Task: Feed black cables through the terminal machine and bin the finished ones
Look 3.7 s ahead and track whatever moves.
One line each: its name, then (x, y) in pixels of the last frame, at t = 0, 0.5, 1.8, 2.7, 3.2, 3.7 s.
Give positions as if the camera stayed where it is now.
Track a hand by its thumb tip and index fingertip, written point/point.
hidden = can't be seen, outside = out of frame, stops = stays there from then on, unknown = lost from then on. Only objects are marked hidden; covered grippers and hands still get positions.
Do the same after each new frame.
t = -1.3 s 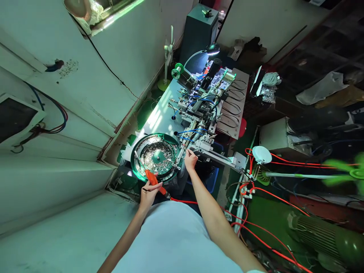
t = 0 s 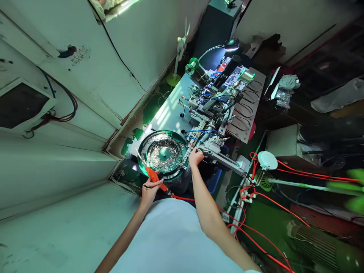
orange air blow gun: (154, 177) (154, 177) (161, 179) (166, 180) (171, 180) (189, 180)
thin black pick tool: (147, 187) (148, 187) (155, 189) (160, 189) (166, 190) (165, 193)
dark metal tweezers: (196, 151) (194, 151) (197, 165) (214, 150) hidden hidden
left hand: (163, 182)/(163, 179) (164, 182)/(164, 180) (171, 185)/(170, 183) (176, 186)/(175, 183) (181, 187)/(181, 186) (179, 197)/(179, 191)
right hand: (194, 146)/(195, 149) (192, 147)/(192, 148) (194, 163)/(192, 161) (210, 149)/(209, 150) (189, 193)/(188, 175) (189, 190)/(183, 179)

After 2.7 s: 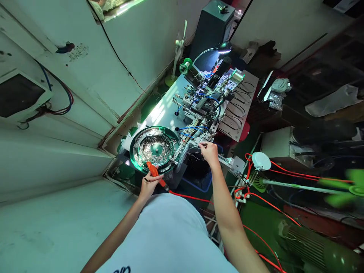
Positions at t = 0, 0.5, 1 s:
orange air blow gun: (154, 171) (159, 171) (178, 173)
left hand: (163, 177)/(163, 176) (168, 178)/(169, 177) (164, 186)/(166, 182)
right hand: (199, 144)/(198, 145) (177, 186)/(177, 168) (177, 183)/(172, 172)

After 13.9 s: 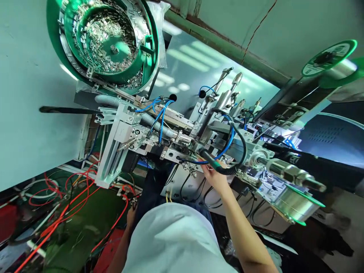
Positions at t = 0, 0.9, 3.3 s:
right hand: (201, 161)/(198, 162) (198, 156)/(195, 160) (341, 216)/(332, 211)

